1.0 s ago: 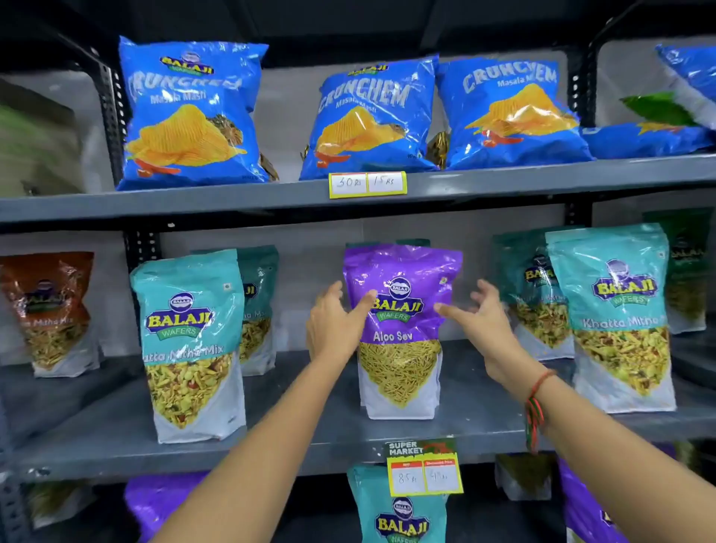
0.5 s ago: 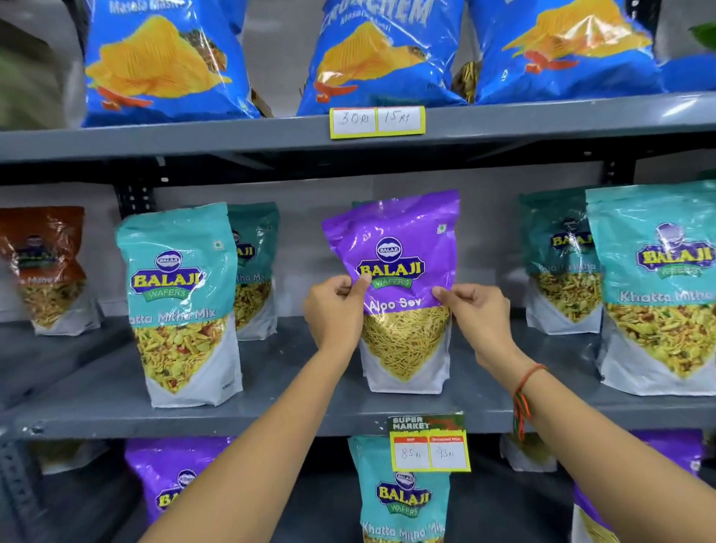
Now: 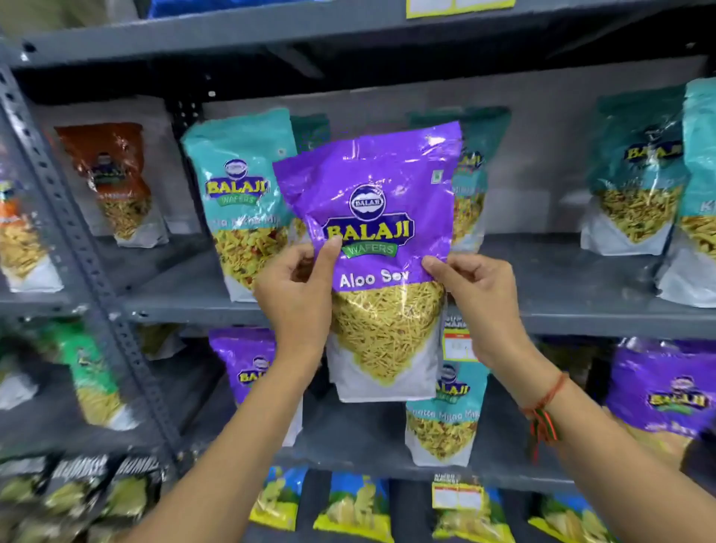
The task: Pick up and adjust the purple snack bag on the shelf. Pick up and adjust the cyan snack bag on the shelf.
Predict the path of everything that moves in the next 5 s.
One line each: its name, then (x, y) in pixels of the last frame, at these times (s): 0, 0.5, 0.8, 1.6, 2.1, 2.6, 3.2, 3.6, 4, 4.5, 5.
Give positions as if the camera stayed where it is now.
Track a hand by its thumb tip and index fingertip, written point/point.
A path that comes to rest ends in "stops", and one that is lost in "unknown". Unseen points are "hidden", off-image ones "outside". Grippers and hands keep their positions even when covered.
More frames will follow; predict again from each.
purple Balaji Aloo Sev snack bag: (377, 266) (341, 396) (347, 380) (383, 330) stops
cyan Balaji Khatta Mitha Mix snack bag: (446, 405) (446, 405) (446, 405) (446, 405) (445, 404) (461, 468) (471, 243) (449, 208) (443, 217) stops
left hand: (332, 237)/(326, 272) (315, 392)/(298, 428) (327, 390)/(314, 418) (410, 395)/(397, 383) (416, 395)/(415, 408) (426, 456)/(424, 469) (414, 223)/(415, 245) (407, 180)/(414, 187) (405, 190)/(411, 191) (430, 282)/(390, 236) (433, 299)/(418, 272)
right hand: (425, 259)/(427, 283) (373, 397)/(395, 417) (369, 391)/(382, 411) (482, 392)/(484, 386) (473, 402)/(495, 430) (494, 460)/(521, 493) (520, 225)/(542, 259) (489, 186)/(504, 214) (482, 198)/(476, 209) (469, 284)/(476, 238) (464, 301)/(464, 263)

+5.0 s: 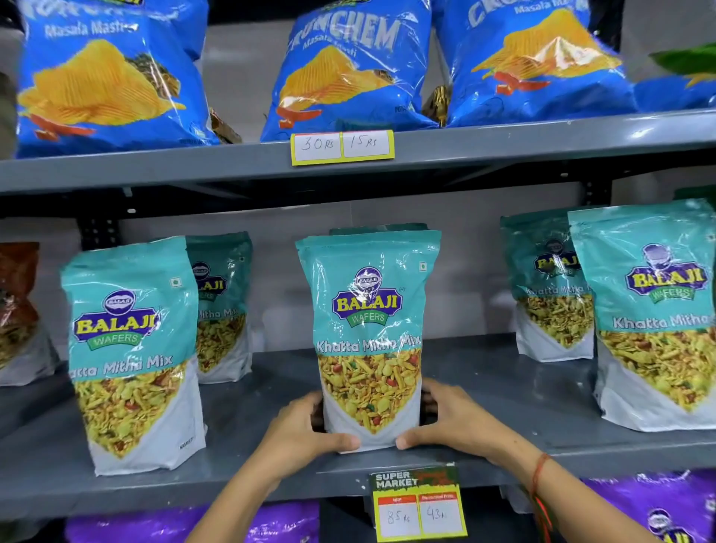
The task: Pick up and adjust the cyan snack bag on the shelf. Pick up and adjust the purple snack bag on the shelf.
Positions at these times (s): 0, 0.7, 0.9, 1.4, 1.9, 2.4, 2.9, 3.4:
purple Balaji Aloo Sev snack bag: (281, 525) (281, 525) (281, 525) (281, 525) (281, 525) outside outside outside
cyan Balaji Khatta Mitha Mix snack bag: (370, 339) (396, 332) (396, 332) (403, 325) stops
left hand: (360, 451)/(345, 409) (393, 437)/(373, 392) (386, 433)/(353, 373) (265, 469)/(238, 425) outside outside outside outside
right hand: (397, 449)/(395, 395) (423, 438)/(422, 380) (420, 425)/(431, 354) (334, 475)/(361, 420) outside outside outside outside

